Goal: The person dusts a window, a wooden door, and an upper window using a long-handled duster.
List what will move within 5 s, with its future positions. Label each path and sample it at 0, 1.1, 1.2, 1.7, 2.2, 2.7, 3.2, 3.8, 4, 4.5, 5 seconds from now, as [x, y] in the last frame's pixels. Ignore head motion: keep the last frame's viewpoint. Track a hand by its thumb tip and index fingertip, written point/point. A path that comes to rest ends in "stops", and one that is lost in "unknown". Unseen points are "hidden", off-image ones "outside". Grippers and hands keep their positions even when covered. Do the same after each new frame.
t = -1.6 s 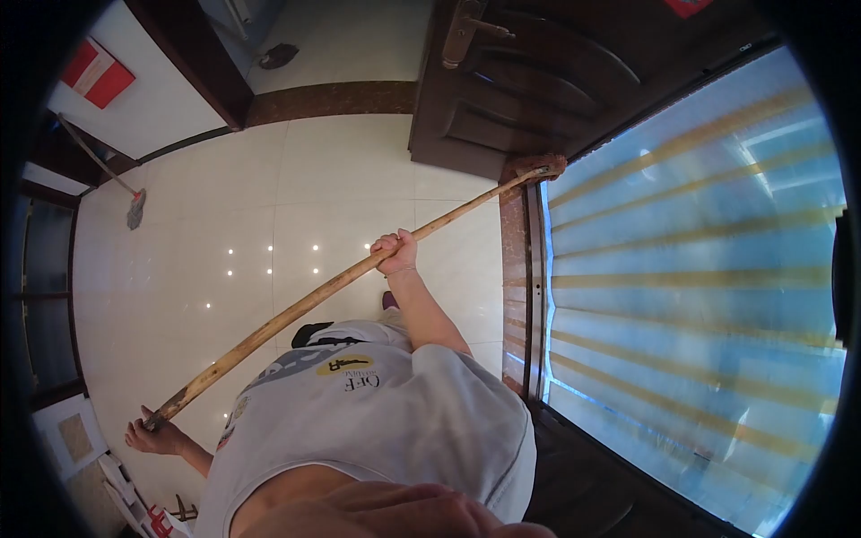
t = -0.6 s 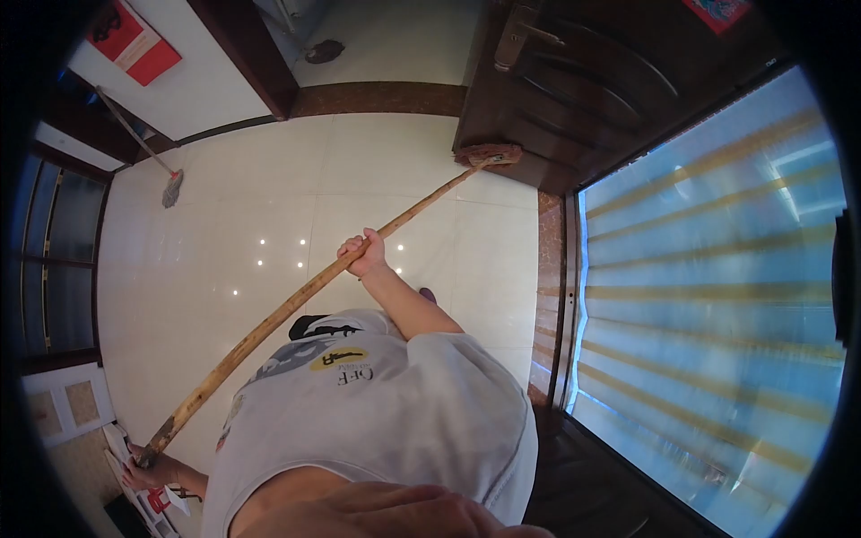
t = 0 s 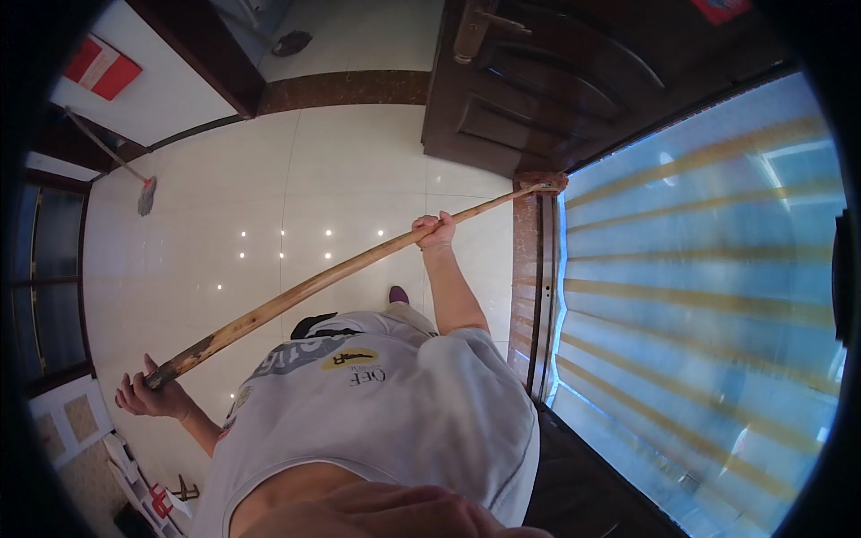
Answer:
long wooden-handled duster: [390, 247] [280, 267] [261, 276] [204, 303] [186, 307] [205, 300] [223, 277] [244, 263] [245, 270] [248, 227] [247, 160]
left hand: [143, 354]/[139, 372] [98, 429]/[102, 447] [91, 441]/[97, 457] [96, 479]/[97, 486] [109, 482]/[107, 486] [131, 487]/[129, 489] [177, 460]/[179, 466] [181, 455]/[178, 455] [178, 454]/[175, 455] [197, 424]/[195, 424] [235, 391]/[229, 390]
right hand: [441, 212]/[439, 222] [326, 220]/[327, 232] [311, 224]/[312, 236] [207, 272]/[213, 281] [154, 315]/[158, 325] [171, 320]/[174, 325] [151, 356]/[157, 356] [171, 325]/[175, 326] [178, 324]/[182, 326] [164, 298]/[168, 303] [154, 233]/[156, 221]

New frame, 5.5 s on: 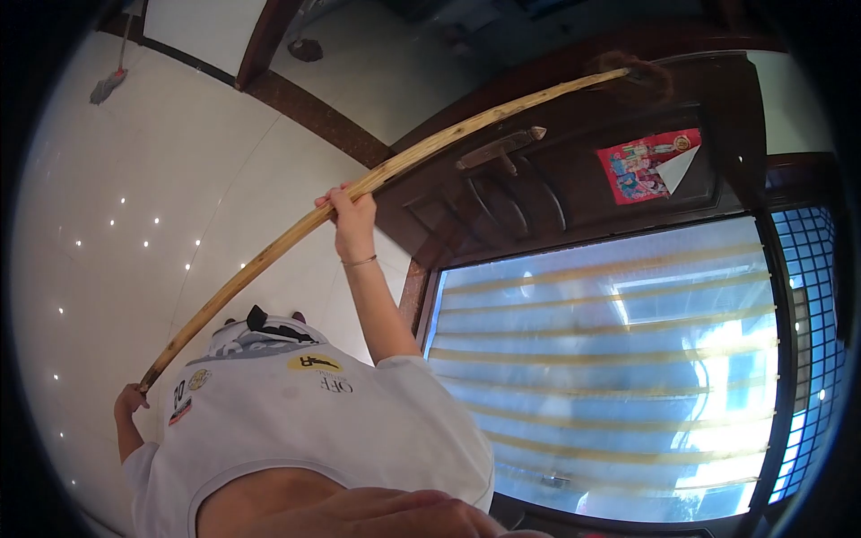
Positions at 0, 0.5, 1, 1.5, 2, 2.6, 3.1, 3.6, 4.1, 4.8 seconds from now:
long wooden-handled duster: [361, 188] [313, 235] [280, 265] [277, 279] [288, 271] [273, 295] [362, 294] [510, 261] [620, 242] [584, 232]
left hand: [147, 408]/[140, 399] [139, 469]/[132, 458] [133, 513]/[125, 507] [126, 512]/[115, 504] [130, 493]/[128, 490] unknown
right hand: [336, 190]/[341, 186] [286, 244]/[292, 241] [255, 275]/[259, 276] [262, 280]/[263, 281] [267, 281]/[270, 279] [248, 298]/[250, 298] [356, 289]/[357, 297] [544, 287]/[542, 294] [650, 243]/[646, 248] [605, 256]/[603, 262]

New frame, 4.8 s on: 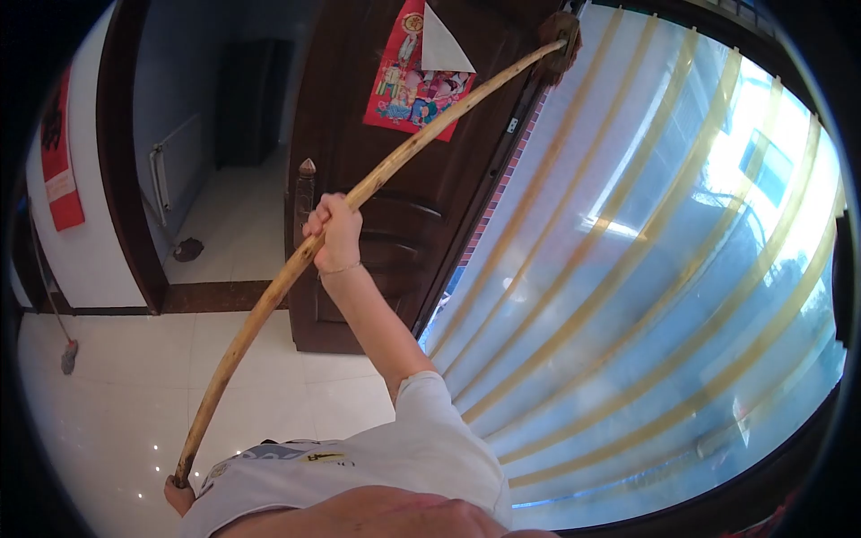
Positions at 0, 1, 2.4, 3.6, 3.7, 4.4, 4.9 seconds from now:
long wooden-handled duster: [352, 200] [304, 206] [315, 359] [316, 386] [310, 388] [345, 227] [349, 203]
left hand: [182, 481]/[179, 484] [131, 496]/[127, 498] unknown
right hand: [326, 199]/[333, 206] [284, 206]/[294, 206] [302, 348]/[303, 355] [283, 396]/[287, 400] [276, 397]/[279, 400] [360, 182]/[363, 189] [366, 145]/[366, 147]

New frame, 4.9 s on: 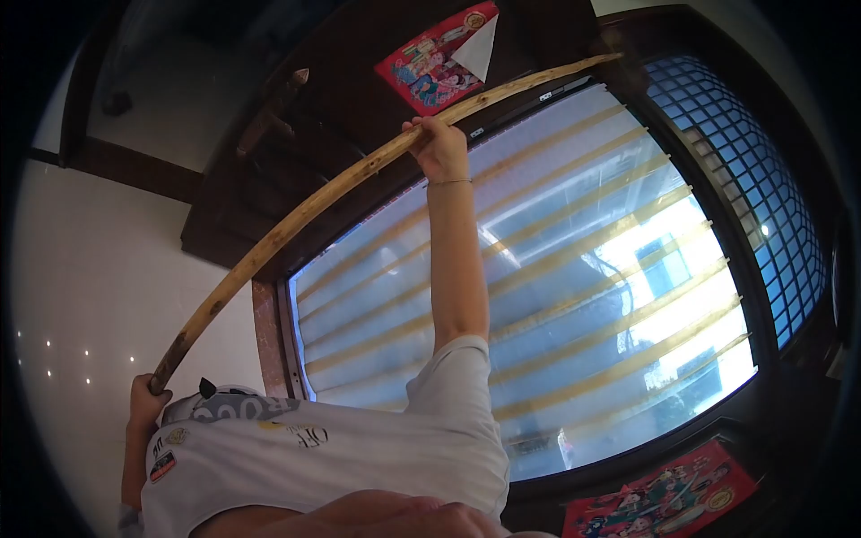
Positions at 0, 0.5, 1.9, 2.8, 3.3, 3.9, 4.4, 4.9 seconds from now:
long wooden-handled duster: [393, 151] [423, 169] [448, 303] [467, 242] [408, 187] [377, 136] [400, 168] [450, 247]
left hand: [162, 388]/[155, 389] [193, 377]/[185, 370] [166, 296]/[164, 285] [218, 204]/[219, 190] [168, 230]/[166, 225] [161, 251]/[160, 246] [164, 236]/[161, 231] [231, 220]/[229, 213]
right hand: [426, 118]/[424, 119] [451, 137]/[449, 143] [466, 259]/[469, 265] [513, 211]/[505, 218] [419, 144]/[419, 149] [393, 107]/[393, 111] [405, 131]/[406, 136] [493, 217]/[486, 225]

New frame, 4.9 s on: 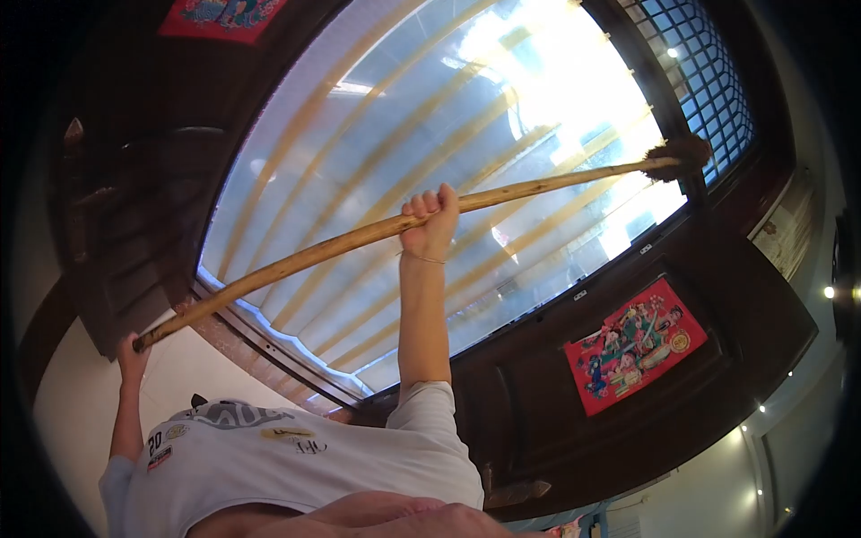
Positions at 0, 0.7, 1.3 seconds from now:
long wooden-handled duster: [397, 225] [427, 193] [338, 170]
left hand: [145, 343]/[137, 341] [168, 284]/[160, 281] [112, 356]/[106, 359]
right hand: [445, 185]/[441, 200] [482, 164]/[484, 180] [370, 121]/[376, 142]

